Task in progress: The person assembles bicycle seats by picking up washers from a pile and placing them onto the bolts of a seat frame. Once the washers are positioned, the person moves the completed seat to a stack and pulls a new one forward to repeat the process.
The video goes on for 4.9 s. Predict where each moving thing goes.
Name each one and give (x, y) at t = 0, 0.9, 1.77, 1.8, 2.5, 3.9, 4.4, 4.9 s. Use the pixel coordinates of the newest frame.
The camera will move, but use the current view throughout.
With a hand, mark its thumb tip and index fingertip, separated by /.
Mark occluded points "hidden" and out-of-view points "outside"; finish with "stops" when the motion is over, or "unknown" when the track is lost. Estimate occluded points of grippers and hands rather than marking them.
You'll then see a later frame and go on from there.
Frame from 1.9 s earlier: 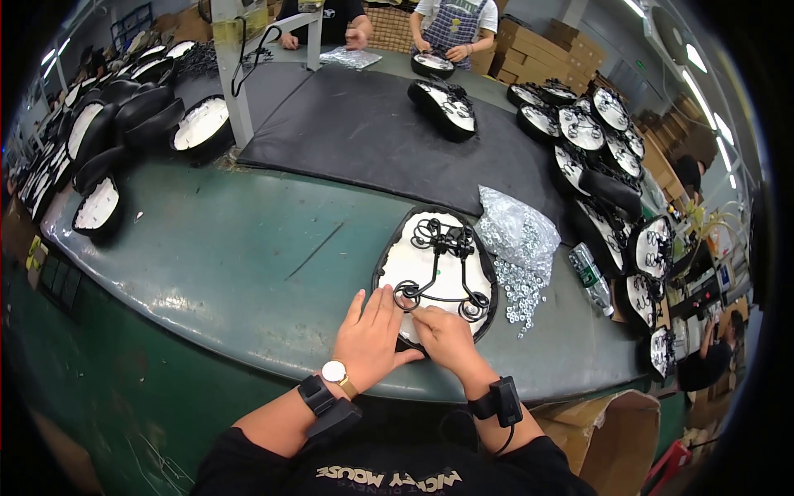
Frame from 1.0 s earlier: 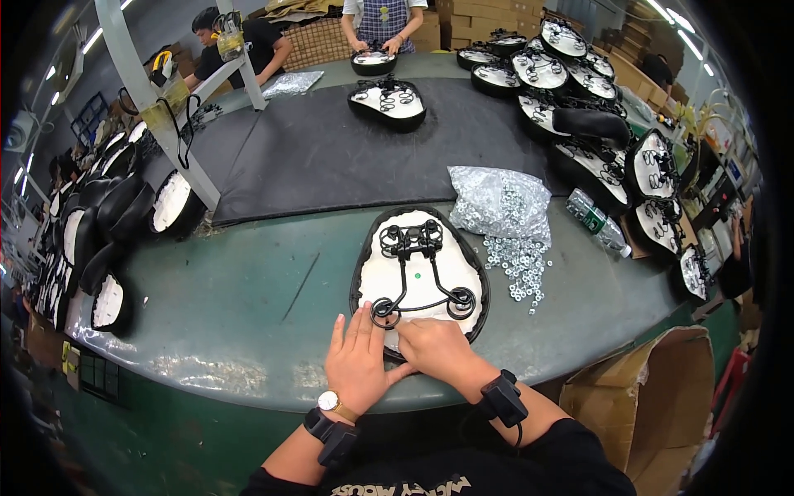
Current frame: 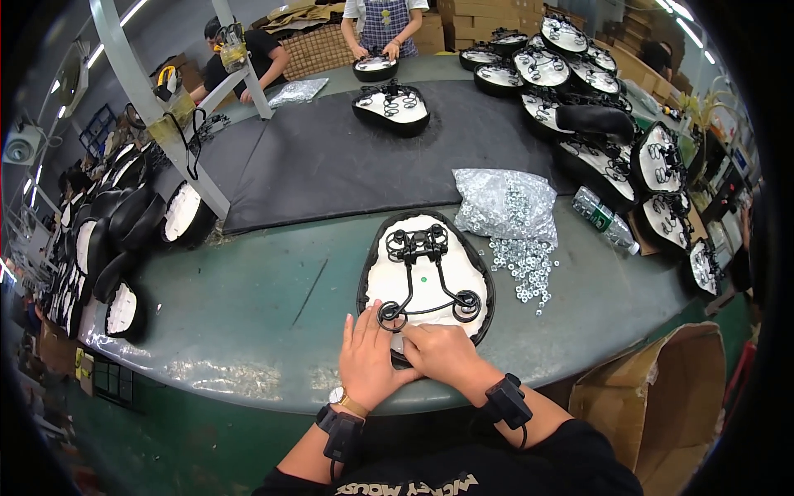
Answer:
black bicycle seat with white underside and springs: (424, 284) (419, 284) (418, 283) (417, 283) (419, 284) (415, 275) stops
left hand: (422, 366)/(395, 318) (423, 371)/(389, 322) (425, 369)/(390, 321) (423, 370)/(390, 321) (402, 367)/(386, 327) (428, 349)/(398, 323) (437, 349)/(401, 314) (425, 348)/(396, 320)
right hand: (407, 339)/(409, 336) (408, 340)/(404, 334) (411, 341)/(404, 333) (410, 341)/(405, 332) (409, 341)/(406, 337) (423, 329)/(413, 312) (425, 328)/(405, 310) (425, 331)/(409, 304)

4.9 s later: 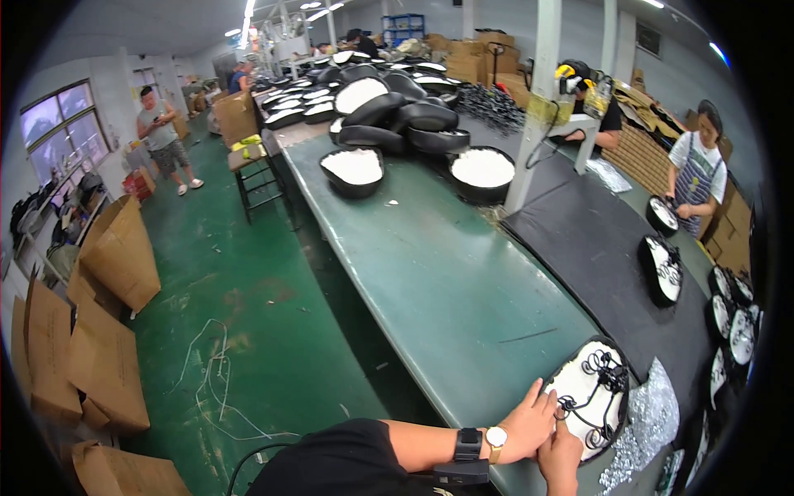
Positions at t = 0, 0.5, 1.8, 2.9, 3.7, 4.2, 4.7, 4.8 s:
left hand: (538, 445)/(548, 411) (525, 450)/(547, 411) (518, 449)/(540, 412) (526, 455)/(545, 411) (507, 442)/(538, 411) stops
right hand: (545, 435)/(558, 409) (540, 433)/(543, 424) (540, 431)/(540, 424) (538, 431)/(537, 432) (538, 428)/(540, 422) (542, 428)/(545, 429) (533, 434)/(543, 421) (536, 429)/(545, 417)

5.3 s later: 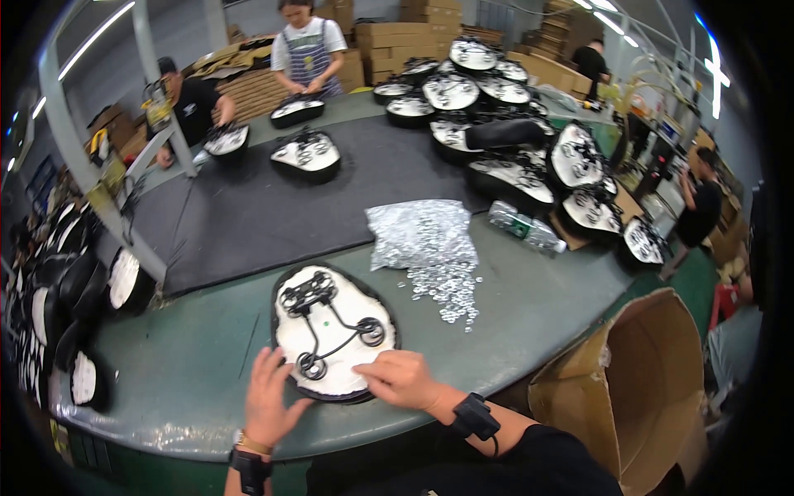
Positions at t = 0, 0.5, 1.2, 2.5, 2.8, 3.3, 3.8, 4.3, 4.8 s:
black bicycle seat with white underside and springs: (334, 331) (332, 348) (332, 342) (344, 330) (348, 329) (348, 326) (320, 315) (320, 318) (318, 323)
left hand: (306, 398)/(291, 369) (368, 414)/(344, 408) (298, 410)/(281, 392) (385, 399)/(356, 360) (386, 400)/(362, 358) (389, 393)/(365, 357) (333, 389)/(324, 355) (344, 383)/(320, 352) (304, 404)/(294, 391)
right hand: (363, 379)/(354, 372) (429, 323)/(432, 318) (423, 314)/(428, 309) (384, 359)/(382, 353) (379, 359)/(375, 354) (383, 360)/(380, 353) (347, 380)/(336, 347) (347, 378)/(336, 352) (426, 312)/(422, 300)

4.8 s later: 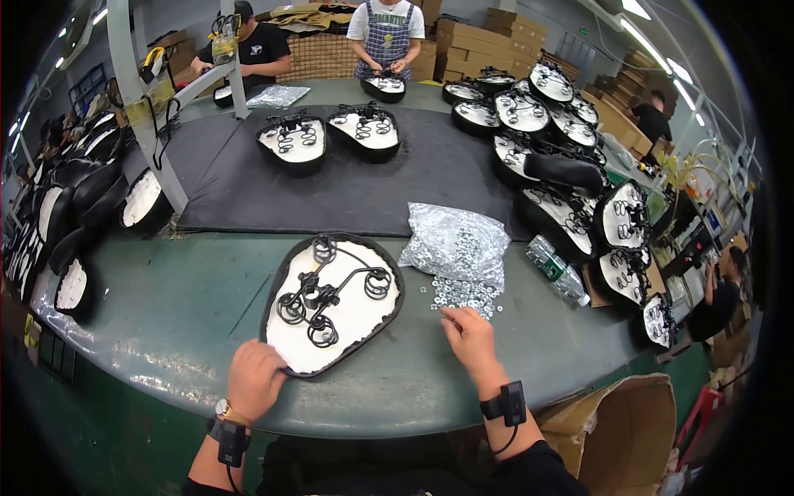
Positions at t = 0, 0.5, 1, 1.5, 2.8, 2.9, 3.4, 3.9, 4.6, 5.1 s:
black bicycle seat with white underside and springs: (329, 301) (346, 322) (346, 320) (347, 319) (350, 318) (347, 320) (340, 316) stops
small silver washer: hidden (445, 315) (355, 393) (346, 358) hidden hidden hidden hidden hidden hidden
left hand: (289, 378)/(284, 363) (380, 406)/(377, 397) (347, 404)/(347, 397) (332, 363)/(330, 356) (338, 359)/(336, 354) (338, 364)/(334, 350) (346, 391)/(334, 358) (354, 392)/(336, 356) (350, 390)/(339, 350) (347, 390)/(338, 351)
right hand: (439, 324)/(439, 311) (440, 321)/(443, 316) (360, 389)/(358, 397) (361, 368)/(355, 360) (357, 373)/(348, 355) (359, 372)/(349, 353) (357, 372)/(347, 359) (357, 373)/(354, 367) stops

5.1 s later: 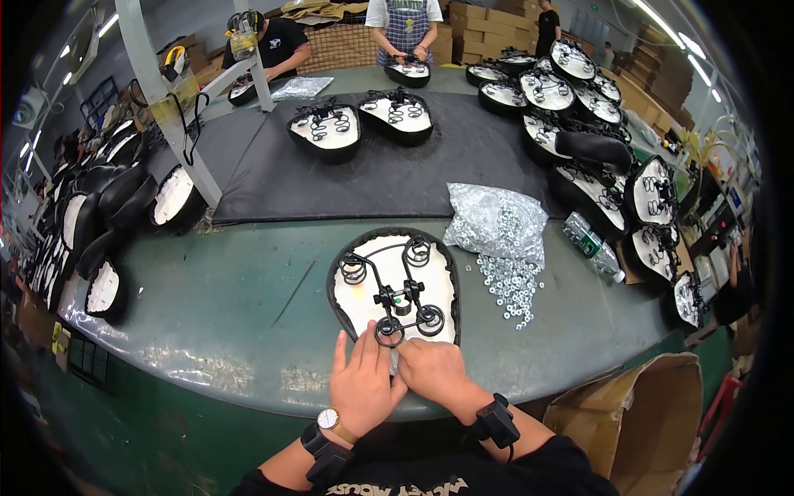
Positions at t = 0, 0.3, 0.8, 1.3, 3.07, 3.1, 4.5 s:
black bicycle seat with white underside and springs: (396, 293) (395, 295) (396, 293) (408, 299) (642, 314) stops
black bicycle seat with white underside and springs: (325, 130) (325, 130) (325, 130) (325, 130) (325, 130) (325, 130) (402, 362)
left hand: (399, 372)/(390, 333) (397, 370)/(387, 332) (389, 370)/(383, 329) (374, 368)/(368, 347) (435, 344)/(438, 335) (430, 334)/(433, 326) (357, 405)/(347, 396)
right hand: (403, 352)/(402, 350) (402, 358)/(396, 351) (397, 358)/(391, 344) (403, 364)/(394, 355) (603, 286)/(601, 280) (595, 269)/(593, 262) (460, 295)/(455, 295)

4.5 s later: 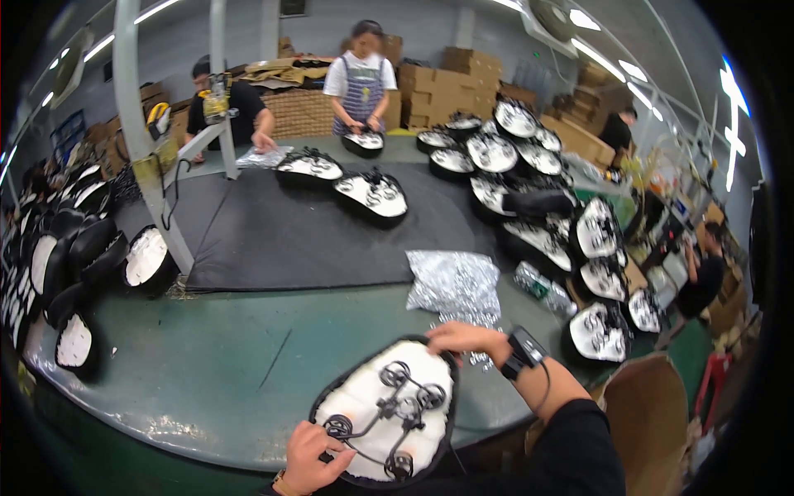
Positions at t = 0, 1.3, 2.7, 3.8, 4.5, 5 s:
black bicycle seat with white underside and springs: (386, 413) (393, 352) stops
small silver washer: hidden (453, 384) (392, 387) (376, 382) hidden hidden
left hand: (352, 455)/(341, 448) (428, 408)/(423, 400) (368, 401)/(364, 395) (369, 388)/(363, 384) (378, 405)/(367, 383) (403, 420)/(374, 385)
right hand: (428, 349)/(423, 351) (454, 389)/(454, 386) (396, 391)/(393, 384) (387, 391)/(386, 388) (387, 394)/(381, 385) (391, 393)/(387, 388)

